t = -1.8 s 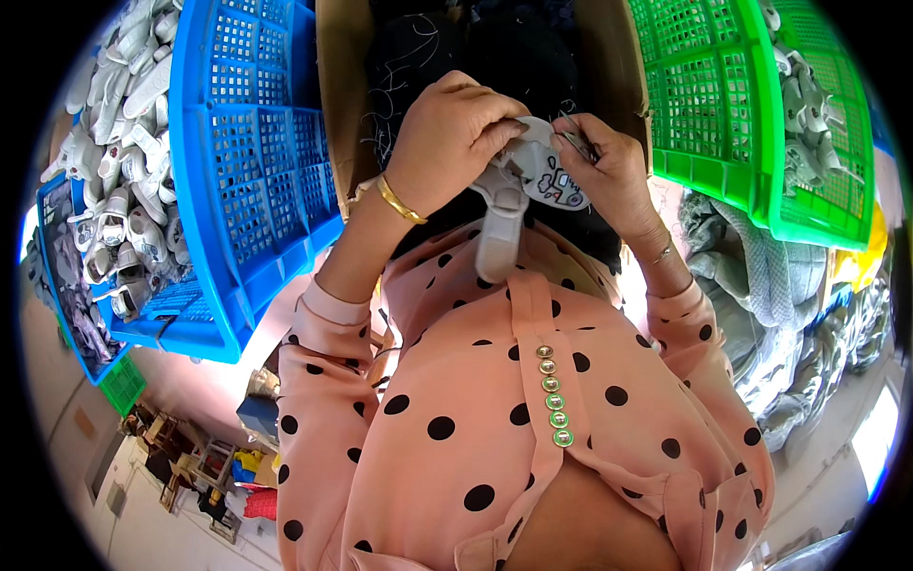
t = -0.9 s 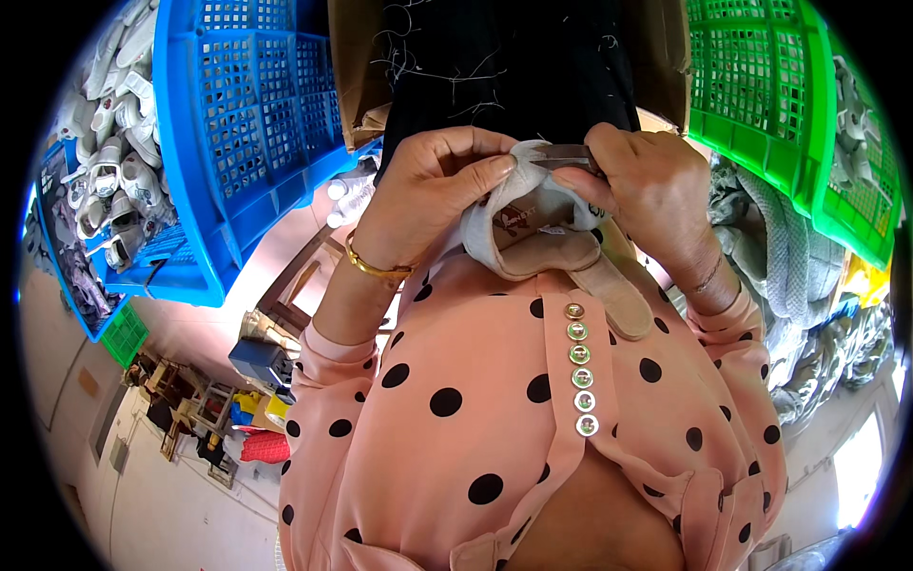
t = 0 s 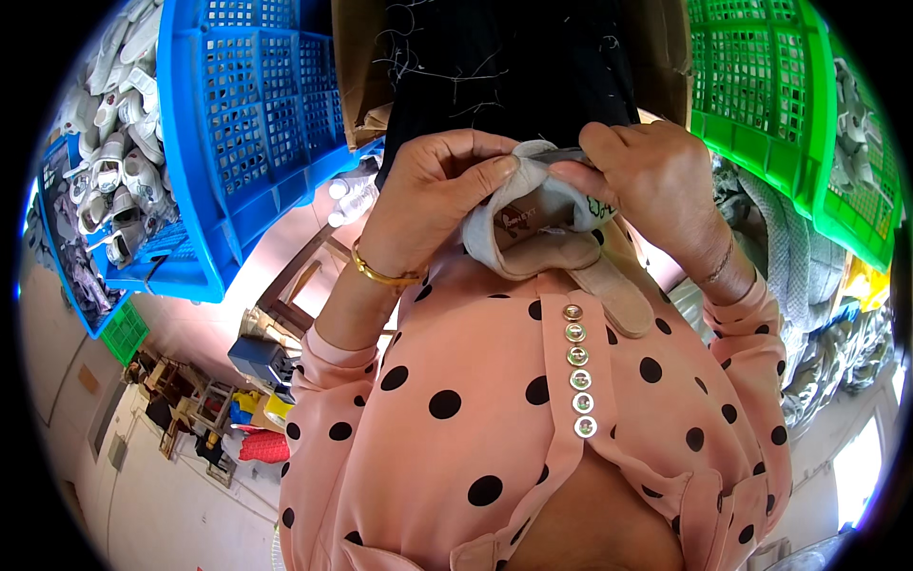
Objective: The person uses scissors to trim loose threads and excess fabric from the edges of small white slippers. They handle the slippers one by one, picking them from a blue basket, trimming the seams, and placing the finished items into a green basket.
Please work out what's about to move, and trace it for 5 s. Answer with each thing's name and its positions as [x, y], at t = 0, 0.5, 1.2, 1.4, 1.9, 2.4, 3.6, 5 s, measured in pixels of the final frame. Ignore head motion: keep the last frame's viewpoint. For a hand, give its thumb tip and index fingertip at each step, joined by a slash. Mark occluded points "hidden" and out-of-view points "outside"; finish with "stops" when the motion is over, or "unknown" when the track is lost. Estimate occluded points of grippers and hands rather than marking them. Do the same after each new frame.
white slipper with tractor print: [534, 217] [534, 216] [534, 216] [541, 206] [551, 178] [554, 179] [550, 143] [556, 140]
small metal thread scissors: [564, 156] [562, 156] [585, 148] [589, 142] [592, 119] [585, 115] [588, 160] [670, 141]
left hand: [511, 163]/[522, 151] [512, 167]/[522, 149] [517, 167]/[529, 146] [450, 92]/[442, 55] [521, 129]/[518, 102] [530, 149]/[528, 131] [531, 178]/[553, 160] [433, 32]/[423, 8]
right hand: [559, 175]/[614, 164] [559, 175]/[614, 167] [560, 171]/[570, 160] [562, 160]/[572, 156] [572, 134]/[585, 135] [558, 126]/[558, 131] [584, 172]/[622, 173] [622, 155]/[631, 137]

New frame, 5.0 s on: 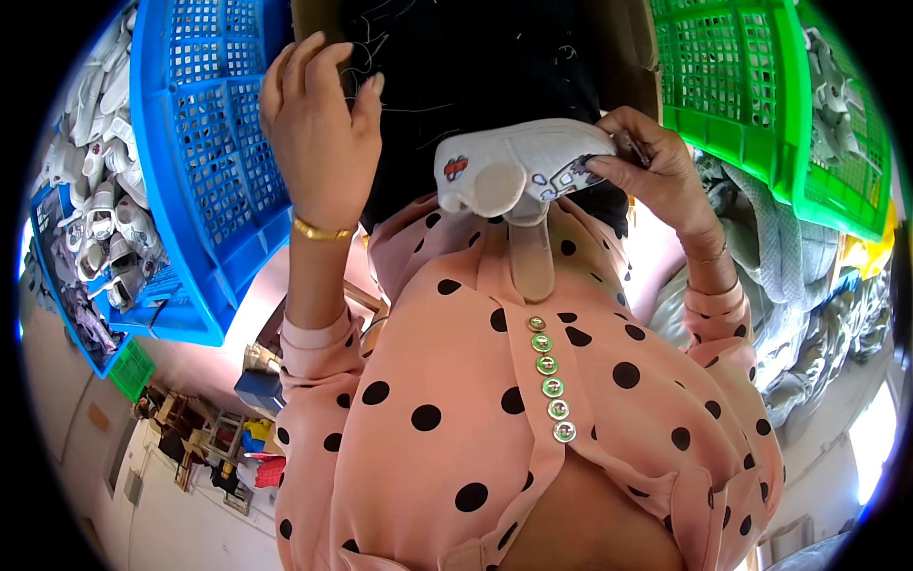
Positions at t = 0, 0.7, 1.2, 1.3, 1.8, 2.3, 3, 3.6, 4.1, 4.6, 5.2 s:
white slipper with tractor print: [519, 163] [494, 171] [479, 190] [483, 185] [500, 159] [492, 116] [515, 160] [528, 182] [521, 175] [540, 174] [541, 180]
small metal thread scissors: [633, 148] [603, 157] [520, 139] [522, 126] [543, 93] [592, 101] [572, 90] [586, 114] [593, 129] [583, 119] [578, 116]
left hand: [385, 74]/[371, 51] [466, 192]/[464, 181] [437, 157]/[440, 150] [397, 136]/[413, 132] [456, 125]/[456, 108] [471, 147]/[466, 94] [493, 97]/[497, 88] [537, 129]/[529, 126] [536, 121]/[533, 115] [539, 126]/[537, 116] [539, 132]/[543, 123]
right hand: [585, 170]/[594, 149] [564, 179]/[583, 119] [505, 159]/[502, 137] [498, 151]/[500, 134] [502, 118]/[505, 106] [547, 101]/[545, 109] [570, 108]/[579, 100] [571, 123]/[576, 114] [598, 145]/[644, 137] [628, 125]/[628, 133] [625, 133]/[621, 141]

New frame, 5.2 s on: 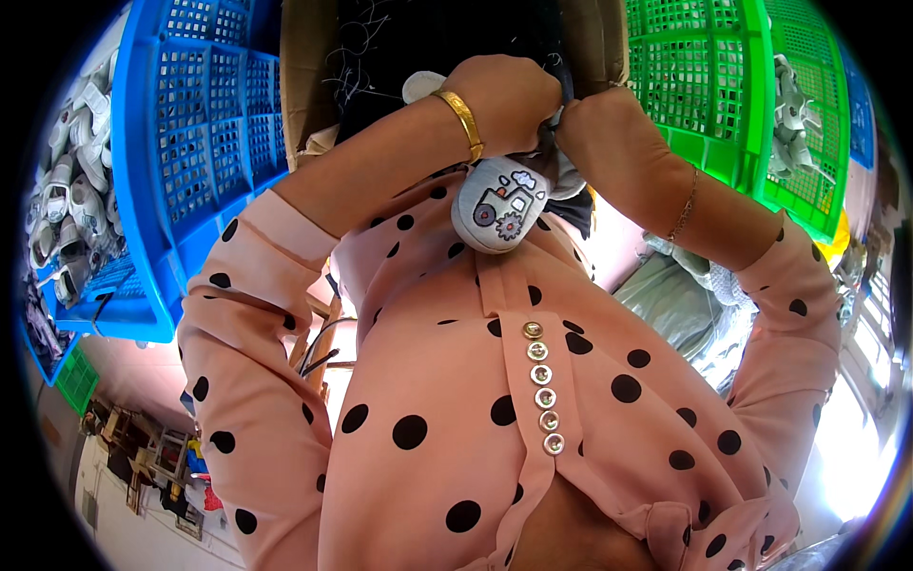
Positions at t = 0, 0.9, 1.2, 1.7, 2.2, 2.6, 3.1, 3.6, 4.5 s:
white slipper with tractor print: [516, 178] [533, 115] [525, 133] [518, 129] [504, 137] [516, 125] hidden hidden hidden
small metal thread scissors: [556, 120] [583, 134] [570, 141] [563, 135] [575, 141] [603, 130] [725, 49] [564, 73] outside
left hand: [522, 130]/[525, 122] [499, 173]/[532, 137] [496, 193]/[517, 158] [489, 174]/[508, 162] [469, 221]/[489, 206] [478, 222]/[491, 202] [106, 148]/[108, 142] [209, 90]/[197, 97] unknown
right hand: [600, 139]/[596, 146] [565, 141]/[577, 145] [547, 144]/[555, 148] [544, 146]/[548, 148] [552, 139]/[554, 139] [595, 131]/[587, 121] [759, 53]/[706, 35] [576, 52]/[530, 81] outside

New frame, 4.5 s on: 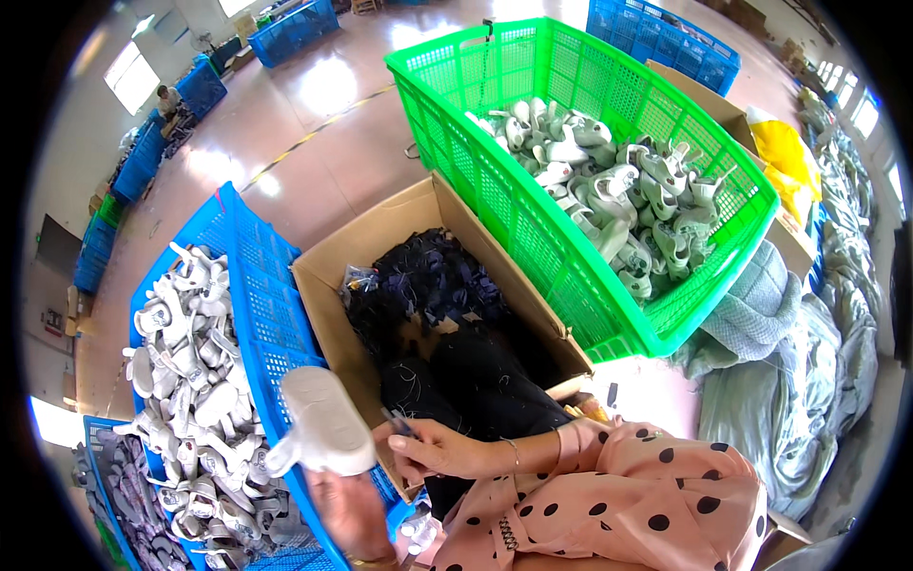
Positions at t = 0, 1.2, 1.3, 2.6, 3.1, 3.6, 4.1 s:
small metal thread scissors: [402, 425] [508, 414] [509, 403] [512, 431] [502, 438] [504, 436] [520, 409]
white slipper with tractor print: [325, 423] [500, 454] [501, 445] [495, 457] [499, 458] [502, 453] [510, 445]
left hand: [322, 475]/[306, 441] outside outside [478, 436]/[475, 439] [482, 432]/[479, 433] [460, 420]/[468, 409] [481, 453]/[481, 448]
right hand: [393, 438]/[371, 438] [507, 426]/[506, 440] [506, 420]/[508, 433] [511, 443]/[520, 438] [504, 449]/[525, 428] [510, 449]/[490, 421] [515, 437]/[505, 410]

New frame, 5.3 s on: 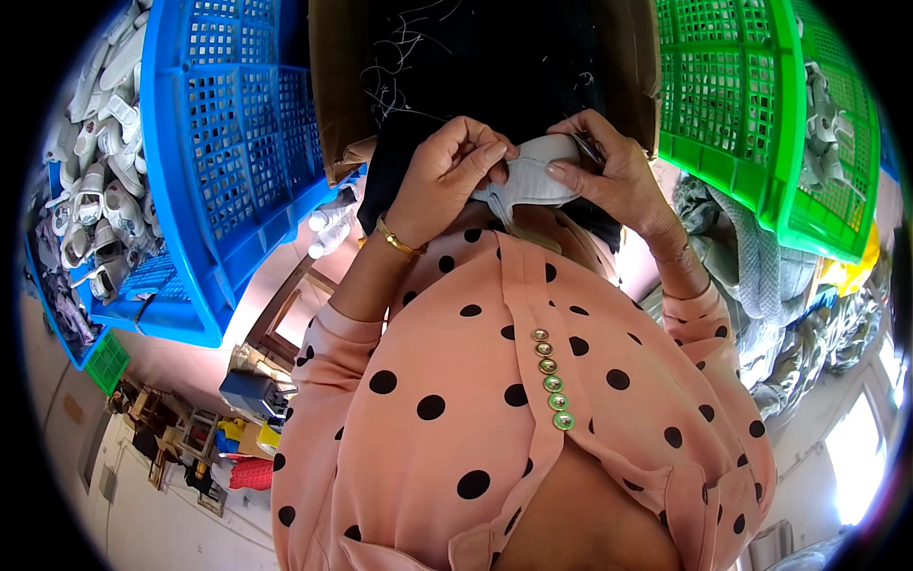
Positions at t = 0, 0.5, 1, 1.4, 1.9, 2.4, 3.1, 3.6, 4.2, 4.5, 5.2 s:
small metal thread scissors: [588, 148] [586, 156] [585, 157] [592, 160] [571, 163] [573, 160] [576, 155] [558, 155] [534, 187] [531, 191] [541, 171]
white slipper with tractor print: [534, 171] [531, 177] [528, 178] [544, 179] [544, 194] [527, 177] [504, 204] [501, 240] stops
left hand: [501, 148]/[502, 153] [477, 176]/[483, 163] [498, 134]/[506, 123] [537, 142]/[515, 173] [536, 140]/[526, 180] [467, 144]/[469, 119] [489, 154]/[492, 153] [511, 189]/[510, 186] [498, 176]/[502, 183] [497, 178]/[501, 184] [509, 174]/[509, 186]
right hand: [547, 170]/[559, 137] [551, 175]/[560, 139] [549, 174]/[563, 135] [558, 178]/[577, 138] [568, 182]/[612, 169] [554, 142]/[594, 137] [537, 170]/[550, 129] [524, 186]/[525, 179] [537, 210]/[579, 190] [535, 209]/[579, 193] [535, 192]/[566, 178]

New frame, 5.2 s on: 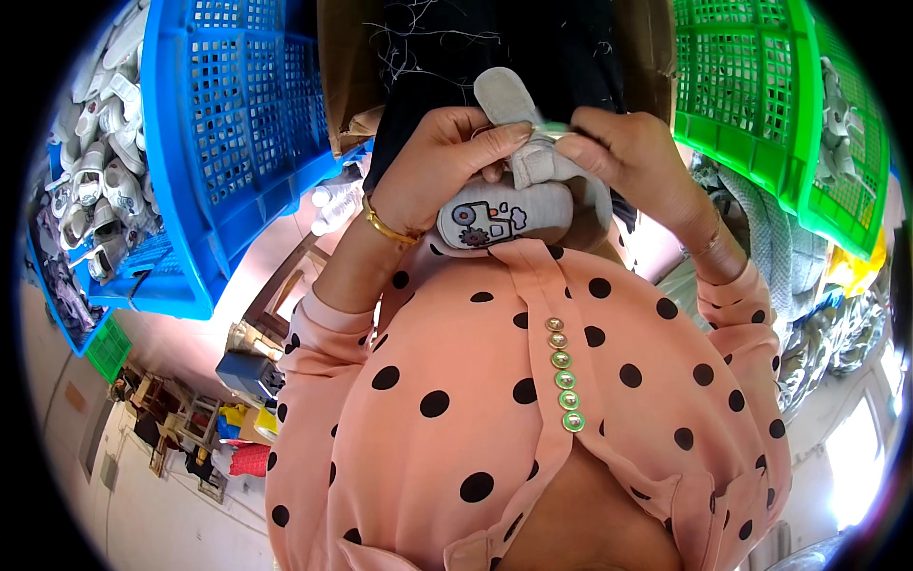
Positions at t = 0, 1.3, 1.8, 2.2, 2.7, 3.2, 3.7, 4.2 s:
small metal thread scissors: [559, 133] [591, 138] [582, 160] [577, 158] [577, 159] [572, 161] [573, 160] [560, 184]
right hand: [553, 153]/[584, 143] [575, 158]/[602, 141] [566, 177]/[620, 172] [559, 175]/[609, 170] [570, 179]/[623, 169] [570, 184]/[626, 177] [566, 180]/[610, 172] [559, 170]/[554, 136]

